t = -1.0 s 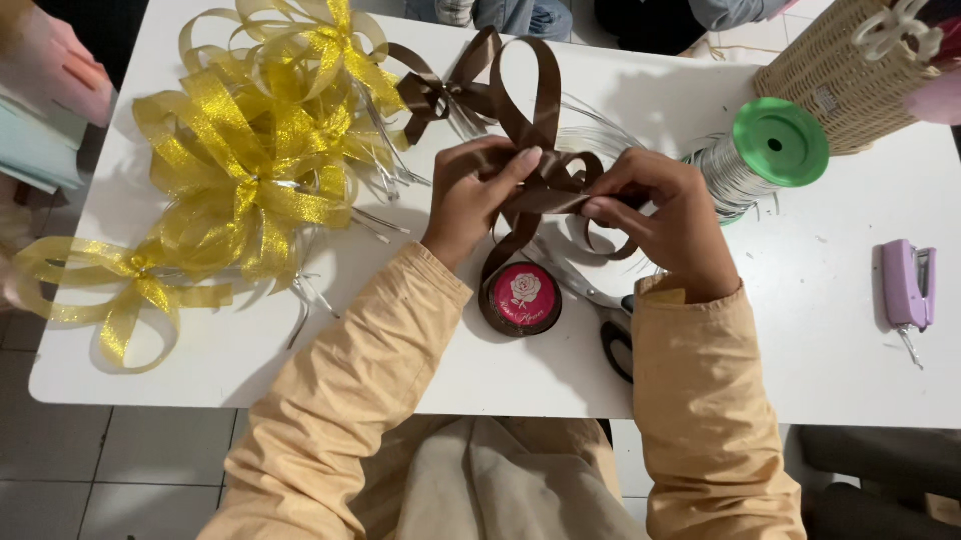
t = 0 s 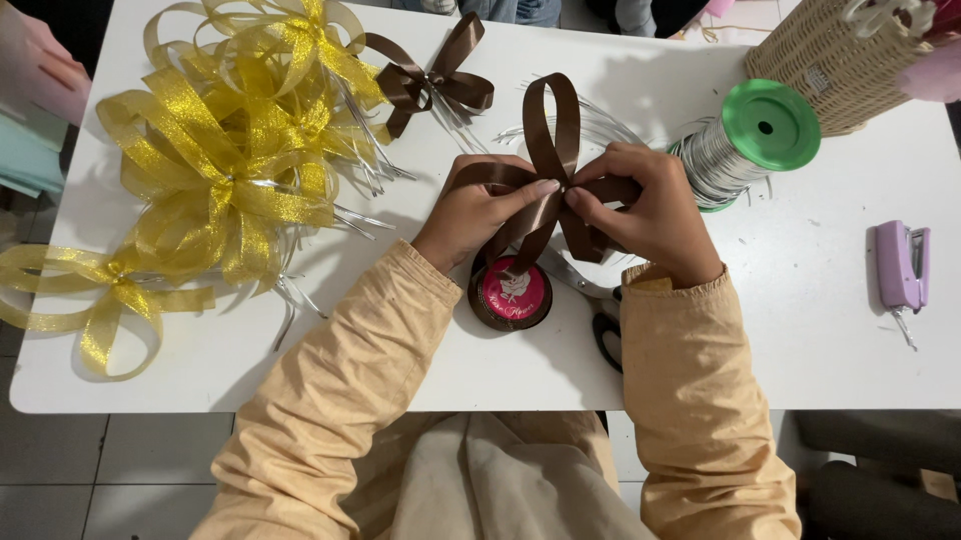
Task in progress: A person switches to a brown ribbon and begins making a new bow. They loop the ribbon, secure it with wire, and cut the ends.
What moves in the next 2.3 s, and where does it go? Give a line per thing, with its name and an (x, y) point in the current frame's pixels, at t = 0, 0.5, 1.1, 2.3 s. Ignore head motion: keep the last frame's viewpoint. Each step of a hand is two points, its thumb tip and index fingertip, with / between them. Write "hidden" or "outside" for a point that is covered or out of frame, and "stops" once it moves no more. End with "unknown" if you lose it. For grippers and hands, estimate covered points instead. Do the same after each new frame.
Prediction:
brown ribbon bow: (559, 186) (556, 187) (539, 178) (562, 180)
left hand: (552, 184)/(544, 191) (550, 185)/(543, 201) (537, 169)/(522, 168) (564, 182)/(553, 182)
right hand: (568, 196)/(571, 186) (558, 200)/(571, 189) (573, 190)/(573, 140) (580, 155)/(607, 164)

